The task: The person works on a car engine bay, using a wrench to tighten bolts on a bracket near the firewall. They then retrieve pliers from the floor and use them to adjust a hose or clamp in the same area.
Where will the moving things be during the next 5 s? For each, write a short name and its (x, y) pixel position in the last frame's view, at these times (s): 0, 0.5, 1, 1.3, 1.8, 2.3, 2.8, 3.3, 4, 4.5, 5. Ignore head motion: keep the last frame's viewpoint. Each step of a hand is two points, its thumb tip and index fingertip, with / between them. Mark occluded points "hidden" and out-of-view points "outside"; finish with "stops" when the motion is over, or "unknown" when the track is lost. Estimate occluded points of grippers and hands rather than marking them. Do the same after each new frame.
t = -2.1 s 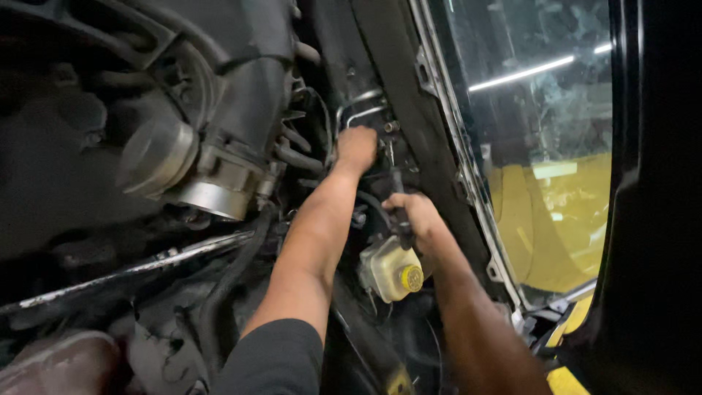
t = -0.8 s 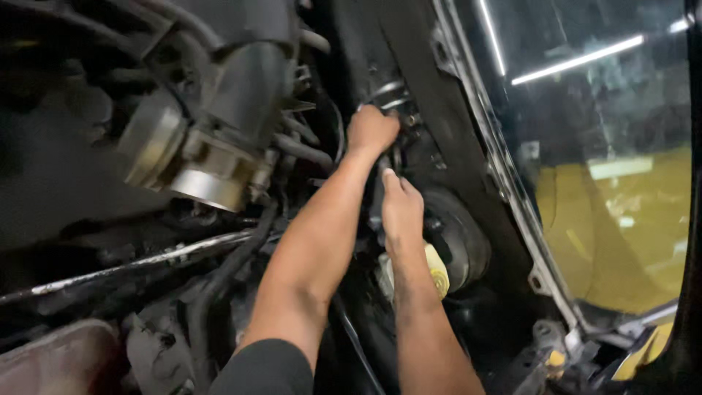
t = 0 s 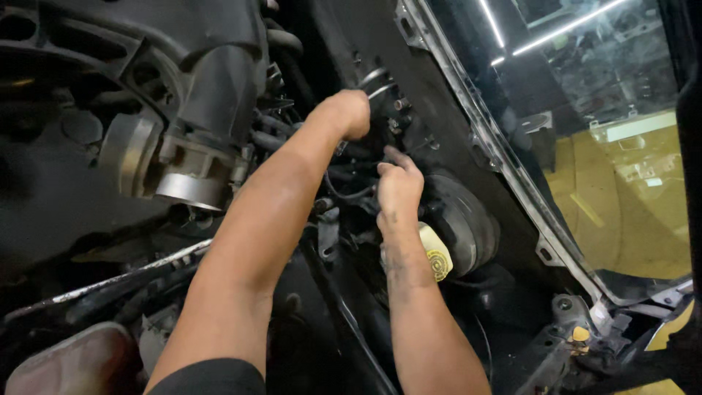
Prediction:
pliers with dark grey and teal handles: (388, 161) (384, 161) (380, 157) hidden hidden hidden (375, 170) (373, 156) (386, 163) (386, 160) (383, 158)
black rubber hose with clamp: (367, 134) (353, 146) hidden hidden hidden hidden (346, 126) (362, 134) (359, 128) (359, 129) hidden
left hand: (355, 127)/(358, 121) (410, 133)/(375, 130) (376, 193)/(352, 158) (374, 171)/(347, 140) (377, 181)/(341, 143) (382, 187)/(337, 130) (361, 183)/(342, 129) (371, 175)/(344, 142) (382, 165)/(337, 141) (403, 200)/(345, 148) (373, 189)/(351, 152)
right hand: (380, 169)/(385, 150) (389, 145)/(385, 138) (381, 149)/(383, 138) (382, 148)/(386, 139) (383, 145)/(377, 150) (382, 148)/(379, 152) (376, 151)/(373, 152) (379, 146)/(370, 143) (393, 153)/(386, 158) (390, 153)/(385, 152) (384, 148)/(382, 151)

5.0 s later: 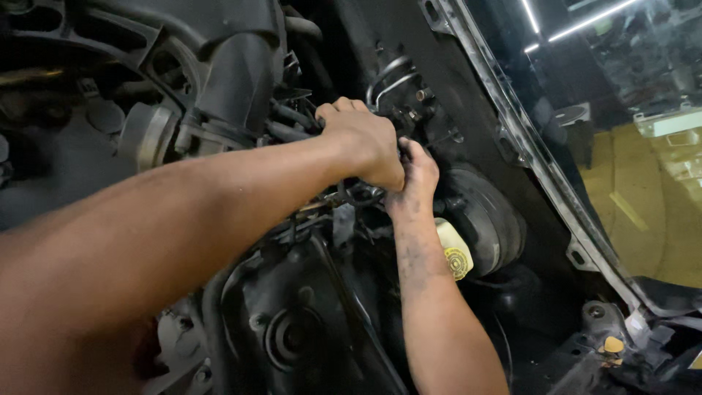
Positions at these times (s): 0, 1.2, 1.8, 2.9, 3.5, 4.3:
left hand: (387, 185)/(367, 145) (385, 170)/(372, 151) (391, 175)/(372, 151) (410, 145)/(399, 137) (394, 151)/(377, 140) (379, 127)/(369, 114)
right hand: (406, 140)/(403, 143) (427, 151)/(432, 142) (419, 154)/(426, 143) (422, 149)/(430, 137) (403, 131)/(391, 137) (414, 140)/(404, 143)

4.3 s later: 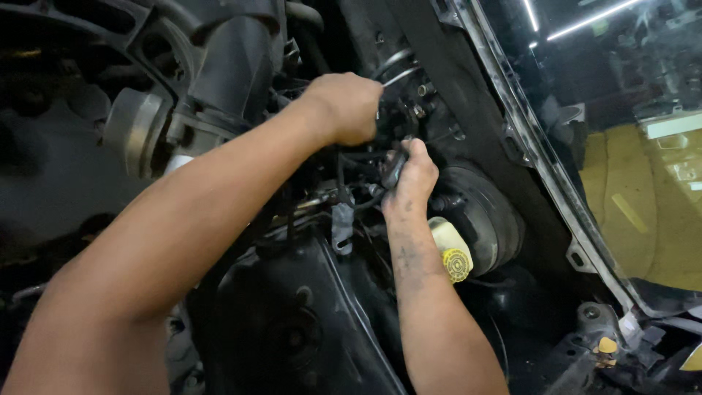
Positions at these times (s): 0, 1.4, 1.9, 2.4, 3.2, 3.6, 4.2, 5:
pliers with dark grey and teal handles: (400, 157) (402, 157) (402, 154) (403, 154) (400, 133) (400, 143) (412, 152) (412, 139)
black rubber hose with clamp: (380, 118) (383, 116) (367, 118) (380, 115) (367, 127) (392, 104) hidden hidden
left hand: (374, 125)/(365, 111) (367, 116)/(367, 102) (351, 103)/(354, 93) (367, 115)/(365, 104) (420, 218)/(401, 144) (386, 151)/(375, 129) (369, 110)/(370, 96) (424, 164)/(377, 115)

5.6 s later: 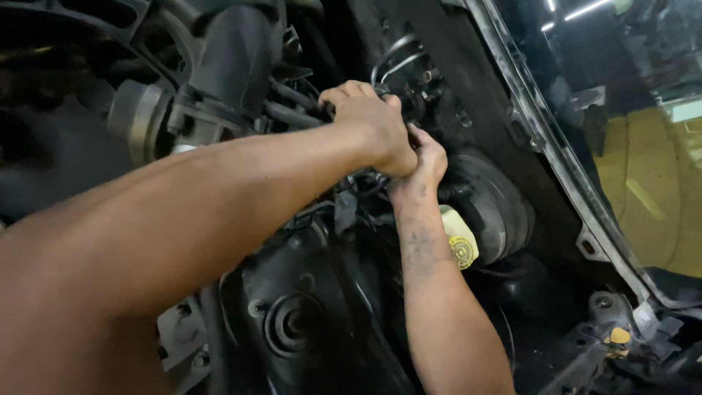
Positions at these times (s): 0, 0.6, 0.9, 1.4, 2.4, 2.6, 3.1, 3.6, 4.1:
pliers with dark grey and teal handles: (410, 133) (400, 134) (396, 133) (403, 136) (397, 126) (395, 141) (399, 143) (405, 140) (407, 135)
black rubber hose with clamp: (382, 94) (374, 103) (375, 99) (396, 110) (395, 101) (396, 106) (366, 101) (380, 107) (391, 108)
left hand: (398, 167)/(379, 103) (381, 167)/(369, 112) (372, 157)/(358, 130) (379, 145)/(372, 130) (388, 124)/(372, 118) (396, 126)/(377, 130) (347, 103)/(346, 93) (384, 122)/(359, 114) (409, 173)/(376, 122)
right hand: (414, 125)/(404, 122) (403, 124)/(391, 127) (407, 124)/(404, 122) (418, 126)/(415, 123) (410, 117)/(392, 121) (401, 118)/(389, 125) (407, 128)/(398, 132) (417, 121)/(409, 124) (418, 115)/(410, 118)

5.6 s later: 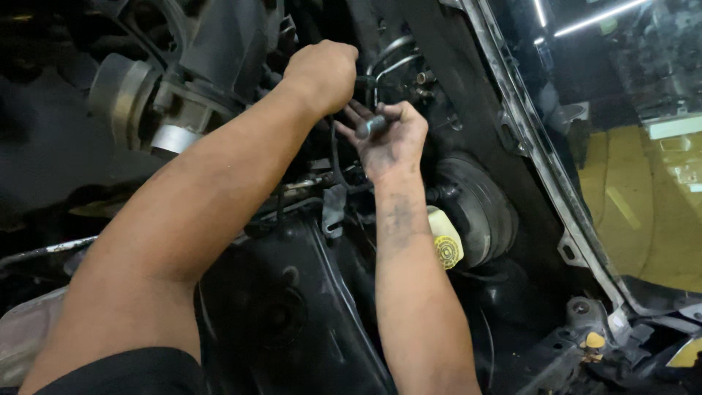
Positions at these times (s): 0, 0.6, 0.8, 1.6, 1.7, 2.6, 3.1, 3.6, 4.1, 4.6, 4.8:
pliers with dark grey and teal handles: (380, 122) (390, 121) (393, 123) (385, 124) (385, 126) (360, 132) (377, 135) (387, 145) (389, 153) (397, 143) (399, 142)
black rubber hose with clamp: (363, 84) (360, 88) (361, 88) (358, 90) (358, 90) (359, 93) (359, 95) (366, 87) (368, 94) stops
left hand: (338, 81)/(345, 72) (339, 87)/(341, 83) (341, 100)/(338, 85) (338, 107)/(336, 89) (344, 111)/(337, 91) (375, 153)/(350, 75) (351, 107)/(344, 96) (343, 96)/(344, 76) (344, 105)/(348, 96) (342, 112)/(344, 103) (344, 115)/(348, 103)
right hand: (389, 105)/(377, 104) (398, 96)/(385, 100) (397, 94)/(373, 82) (390, 99)/(359, 72) (391, 101)/(363, 72) (371, 105)/(359, 102) (382, 115)/(367, 85) (386, 126)/(380, 101) (390, 130)/(388, 106) (399, 121)/(394, 102) (408, 116)/(384, 94)

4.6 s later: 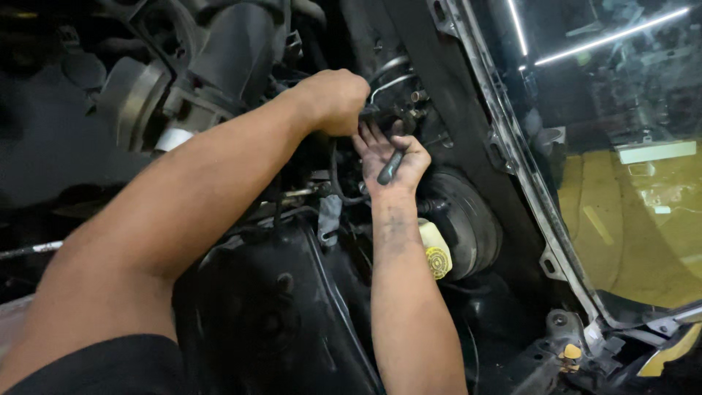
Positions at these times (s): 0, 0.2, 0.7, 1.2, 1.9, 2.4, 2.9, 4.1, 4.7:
pliers with dark grey and teal handles: (395, 157) (397, 156) (390, 156) (372, 155) (391, 167) (401, 166) (404, 161) (407, 141) (404, 140)
black rubber hose with clamp: (371, 113) (372, 112) (376, 119) (375, 127) (373, 124) (379, 119) (378, 115) (379, 117) (378, 122)
left hand: (345, 125)/(347, 116) (346, 127)/(350, 116) (355, 142)/(357, 121) (360, 143)/(358, 130) (358, 138)/(365, 105) (353, 130)/(352, 128) (354, 127)/(351, 129) (382, 206)/(383, 120) (381, 190)/(376, 157)
right hand: (399, 136)/(394, 118) (407, 132)/(384, 110) (397, 127)/(378, 114) (381, 125)/(372, 121) (391, 143)/(376, 141) (400, 150)/(402, 153) (397, 156)/(397, 150) (401, 139)/(387, 138) (396, 135)/(385, 135)

